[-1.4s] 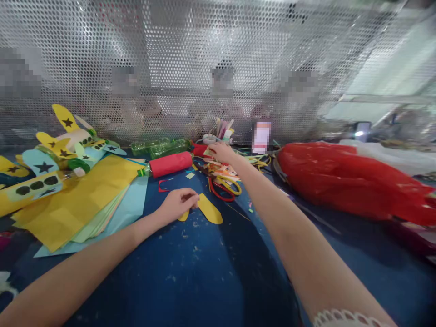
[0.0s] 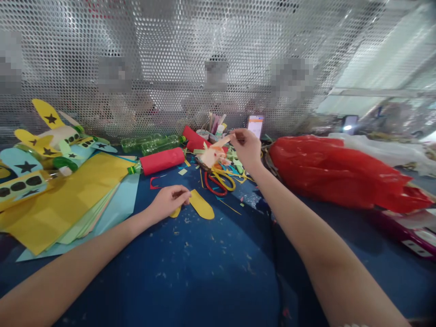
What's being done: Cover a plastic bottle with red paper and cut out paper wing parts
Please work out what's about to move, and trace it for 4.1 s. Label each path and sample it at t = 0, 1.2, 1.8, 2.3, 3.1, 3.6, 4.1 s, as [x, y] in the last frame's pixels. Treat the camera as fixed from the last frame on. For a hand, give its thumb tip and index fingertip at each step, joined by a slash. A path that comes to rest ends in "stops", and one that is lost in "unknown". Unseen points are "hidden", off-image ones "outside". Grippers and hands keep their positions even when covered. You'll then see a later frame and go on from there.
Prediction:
pale pink paper scrap: [211, 154] [230, 165] stops
light green paper scrap: hidden [238, 153] [234, 143] [236, 148] [239, 156] stops
yellow paper wing piece: [176, 210] [176, 210] [176, 210] [175, 210] [176, 203] [172, 200] [172, 200]
yellow paper wing piece: [202, 205] [202, 205] [202, 205] [202, 205] [202, 205] [195, 203] [194, 201]
left hand: [190, 194]/[190, 200] [191, 193]/[190, 198] [190, 193]/[190, 199] [191, 193]/[190, 199] [179, 185]/[186, 189] [156, 178]/[158, 183] [120, 183]/[116, 179]
right hand: [232, 137]/[229, 135] [244, 143]/[239, 143] [237, 139]/[234, 138] unknown

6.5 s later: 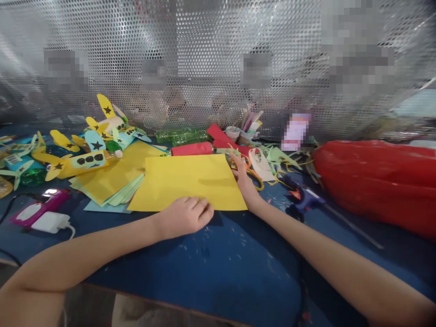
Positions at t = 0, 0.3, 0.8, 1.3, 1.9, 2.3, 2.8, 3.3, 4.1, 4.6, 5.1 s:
large yellow paper sheet: [187, 183] [186, 182] [203, 153] [196, 176] stops
left hand: [203, 209]/[209, 205] [202, 210]/[207, 205] [175, 174]/[182, 174] [168, 186]/[176, 185] [181, 207]/[177, 212] [177, 205]/[175, 200] [176, 199]/[178, 192] [175, 199]/[179, 193] [178, 205]/[196, 207] stops
right hand: [225, 178]/[226, 156] [222, 184]/[214, 177] [219, 186]/[212, 183] [203, 214]/[199, 213] [219, 210]/[217, 213] [218, 201]/[227, 205] [217, 198]/[226, 201] stops

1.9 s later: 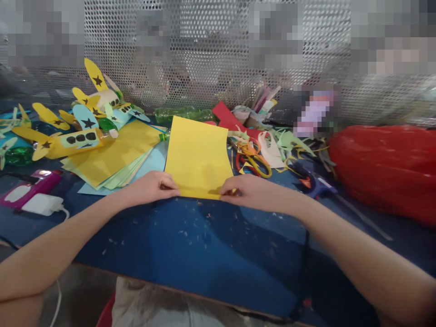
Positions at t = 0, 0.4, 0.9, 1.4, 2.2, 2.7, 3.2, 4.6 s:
left hand: [181, 192]/[177, 198] [177, 191]/[176, 185] [176, 185]/[179, 176] [175, 184]/[179, 177] [179, 191]/[197, 193] [177, 189]/[196, 191] [175, 189]/[196, 191] [182, 196]/[196, 193]
right hand: [222, 197]/[220, 200] [221, 187]/[231, 192] [221, 184]/[230, 188] [222, 183]/[230, 188] [221, 184]/[228, 187] [221, 183]/[228, 186] [221, 183]/[228, 186] [231, 202]/[227, 210]

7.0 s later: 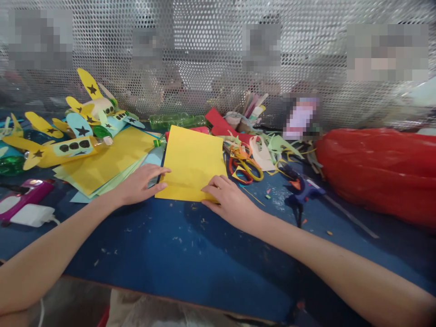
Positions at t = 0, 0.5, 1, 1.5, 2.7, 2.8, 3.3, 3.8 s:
large yellow paper sheet: [193, 164] [257, 80] [219, 144] [186, 147] [175, 147] stops
red and yellow scissors: [242, 165] [242, 165] hidden hidden [258, 150] [263, 146] [273, 139] [272, 144]
left hand: [166, 184]/[171, 174] [122, 132]/[151, 129] [203, 188]/[209, 162] [192, 169]/[190, 157] [178, 161]/[176, 151] stops
right hand: [204, 199]/[202, 193] [305, 116]/[312, 108] [245, 143]/[246, 142] [233, 152]/[236, 152] [253, 144]/[255, 156] [260, 137]/[256, 151] [266, 136]/[273, 138] [270, 137]/[275, 122]

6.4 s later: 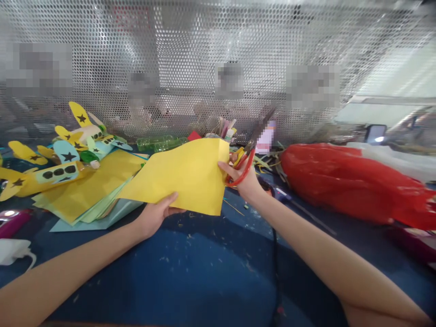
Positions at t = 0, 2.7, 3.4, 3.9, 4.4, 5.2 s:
large yellow paper sheet: [184, 175] [163, 136] [165, 136] stops
left hand: [178, 192]/[179, 183] [165, 158]/[158, 143] [167, 158]/[158, 142] [168, 159]/[158, 142] [169, 159]/[155, 141] [168, 159]/[159, 143]

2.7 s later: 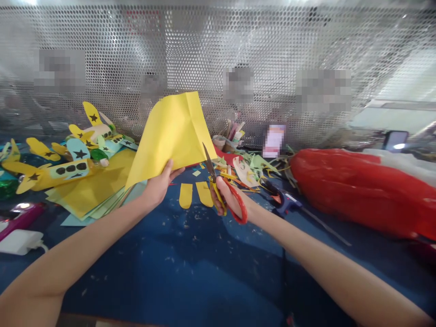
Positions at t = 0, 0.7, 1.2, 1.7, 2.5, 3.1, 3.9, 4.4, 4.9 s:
large yellow paper sheet: [172, 136] [174, 136] [175, 136] [175, 136] [176, 135] [176, 138] [188, 144] stops
left hand: [174, 158]/[167, 143] [175, 159]/[167, 142] [176, 159]/[167, 142] [177, 159]/[164, 141] [177, 160]/[168, 143] [175, 161]/[173, 149] [185, 168]/[189, 163] [186, 169]/[191, 166] [185, 170]/[190, 168]

